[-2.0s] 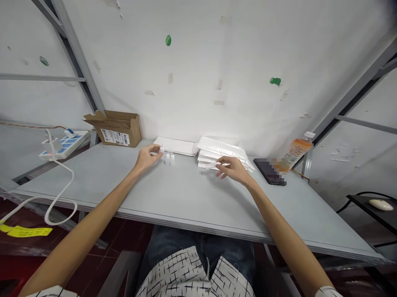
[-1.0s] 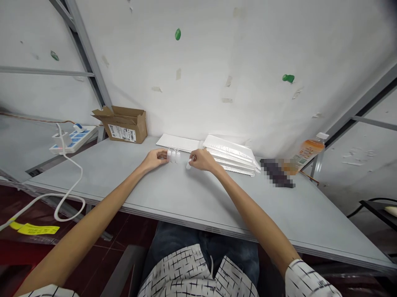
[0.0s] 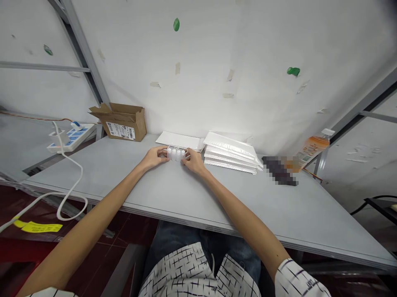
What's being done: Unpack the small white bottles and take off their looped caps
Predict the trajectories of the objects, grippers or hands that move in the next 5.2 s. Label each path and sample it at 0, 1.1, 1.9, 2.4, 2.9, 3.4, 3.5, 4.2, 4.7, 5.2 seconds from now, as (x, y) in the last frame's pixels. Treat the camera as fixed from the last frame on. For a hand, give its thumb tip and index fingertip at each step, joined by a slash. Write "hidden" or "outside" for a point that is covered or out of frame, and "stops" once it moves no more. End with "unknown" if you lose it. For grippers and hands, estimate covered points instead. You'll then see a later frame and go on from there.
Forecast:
small white bottle with looped cap: (183, 154) (194, 156) stops
white bubble mailer: (230, 144) (230, 144) (230, 144) (230, 144) (233, 143) (228, 146) (229, 147) (230, 154) (230, 149) (233, 151)
left hand: (172, 160)/(171, 149) (164, 142)/(159, 135) (213, 161)/(213, 160) (209, 154)/(211, 156) (208, 150)/(209, 151) (204, 141)/(199, 139) (207, 146)/(205, 139) (218, 172)/(220, 150) (206, 161)/(215, 145) (206, 162)/(216, 148)
right hand: (184, 161)/(182, 154) (192, 161)/(192, 148) (240, 155)/(245, 147) (244, 151)/(246, 148) (252, 142)/(252, 139) (253, 143)/(253, 140) (252, 143)/(251, 140) (249, 147)/(249, 142) (260, 137)/(248, 136) (248, 148)/(246, 148)

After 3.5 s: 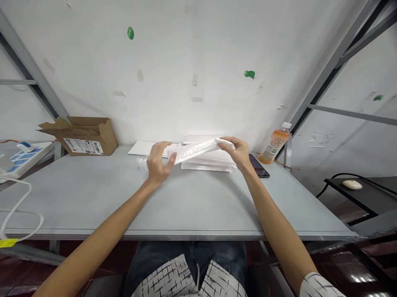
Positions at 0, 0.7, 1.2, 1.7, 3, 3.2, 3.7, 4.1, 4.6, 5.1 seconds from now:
white bubble mailer: (197, 150) (200, 157) (199, 152) (203, 153) (181, 167) (182, 165) (180, 163) (180, 161) (180, 159) (176, 159)
left hand: (175, 152)/(173, 146) (192, 177)/(192, 154) (180, 167)/(187, 150) (181, 168)/(189, 152) (159, 173)/(174, 163) (160, 170)/(176, 161) (161, 163)/(177, 158) unknown
right hand: (219, 144)/(220, 140) (216, 148)/(216, 143) (224, 137)/(216, 137) (217, 149)/(216, 149) (200, 170)/(199, 174) (201, 171)/(200, 174) (202, 170)/(201, 171) (203, 167)/(199, 171) (205, 164)/(202, 168) (206, 166)/(205, 169)

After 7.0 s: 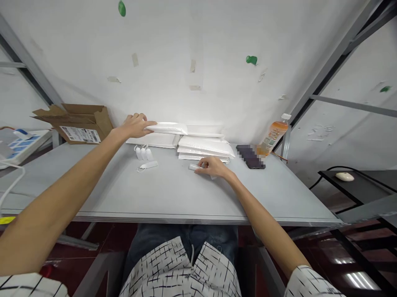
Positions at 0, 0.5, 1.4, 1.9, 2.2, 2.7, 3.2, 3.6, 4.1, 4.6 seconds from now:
small white bottle with looped cap: (149, 165) (149, 165) (149, 165) (150, 165) (149, 167) (156, 162) (157, 159) (155, 152) stops
small white bottle with looped cap: (195, 167) (195, 167) (196, 167) (196, 168) (194, 167) (193, 165) (184, 166) (186, 166) stops
white bubble mailer: (160, 128) (157, 137) (147, 138) stops
left hand: (152, 129)/(155, 123) (139, 131)/(142, 131) (135, 125)/(134, 124) (143, 164)/(141, 160) (144, 167)/(144, 168) (150, 165)/(150, 164) (157, 157)/(157, 158) (157, 149)/(155, 148) stops
right hand: (195, 172)/(200, 170) (196, 171)/(201, 170) (199, 171)/(200, 170) (202, 172)/(205, 171) (201, 165)/(203, 167) (200, 159)/(198, 161) (191, 161)/(189, 163) (194, 162)/(192, 163) stops

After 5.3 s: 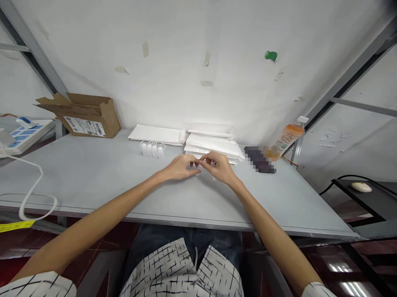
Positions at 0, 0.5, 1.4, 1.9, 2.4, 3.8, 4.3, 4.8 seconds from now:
small white bottle with looped cap: (197, 164) (197, 166) (199, 165) (201, 165) (201, 165) (164, 152) (162, 152) (161, 150)
small white bottle with looped cap: (222, 181) (222, 181) (222, 181) (209, 167) (207, 166) (171, 152) (168, 153) (167, 151)
left hand: (200, 172)/(201, 168) (201, 172)/(199, 169) (202, 171)/(200, 167) (202, 172)/(198, 167) (200, 172)/(200, 168) (135, 127)/(150, 136) (148, 143)/(154, 138) (152, 156)/(154, 149)
right hand: (200, 161)/(199, 163) (195, 162)/(200, 150) (199, 161)/(206, 153) (207, 173)/(208, 166) (200, 170)/(201, 168) (165, 155)/(166, 153) (163, 153)/(164, 151) (159, 155)/(162, 151)

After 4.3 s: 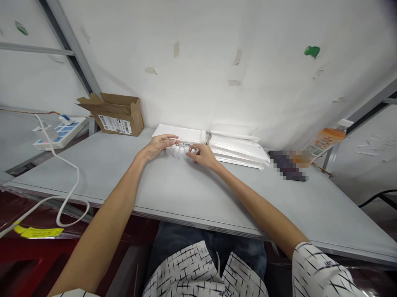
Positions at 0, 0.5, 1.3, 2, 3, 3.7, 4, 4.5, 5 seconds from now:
white bubble mailer: (238, 148) (238, 148) (238, 148) (238, 148) (242, 107) (227, 143) (229, 150) (227, 158) (208, 139)
left hand: (176, 142)/(179, 138) (179, 156)/(179, 148) (177, 156)/(179, 149) (168, 132)/(171, 128) (164, 122)/(165, 120) (243, 165)/(247, 146) (236, 165)/(250, 146) (222, 159)/(241, 143) (208, 143)/(222, 132)
right hand: (188, 153)/(188, 151) (185, 155)/(186, 151) (186, 157)/(187, 153) (205, 140)/(210, 132) (260, 115)/(256, 117) (256, 145)/(249, 143) (256, 150)/(247, 146) (255, 159)/(247, 156) (243, 155)/(242, 150)

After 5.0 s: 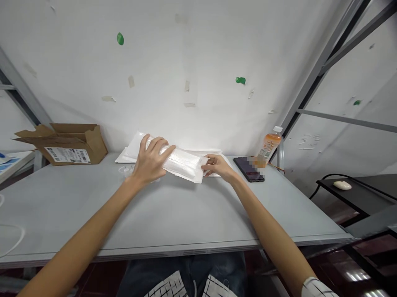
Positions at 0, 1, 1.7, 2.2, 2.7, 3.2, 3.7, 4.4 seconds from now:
small white bottle with looped cap: hidden hidden (204, 180) (212, 177) (211, 178) stops
white bubble mailer: (169, 158) (163, 146) (162, 149) (141, 141) (142, 153) (142, 154) (147, 154) (141, 153)
left hand: (166, 161)/(178, 150) (175, 155)/(181, 152) (167, 153)/(176, 148) (146, 147)/(147, 138) (151, 151)/(145, 148) (158, 153)/(155, 151) (157, 151)/(156, 152) (192, 178)/(196, 172)
right hand: (201, 168)/(201, 163) (193, 172)/(193, 174) (193, 175)/(196, 176) (202, 174)/(204, 176) (202, 175)/(205, 177) (202, 175)/(205, 177) (203, 175)/(205, 177) (200, 178)/(201, 180)

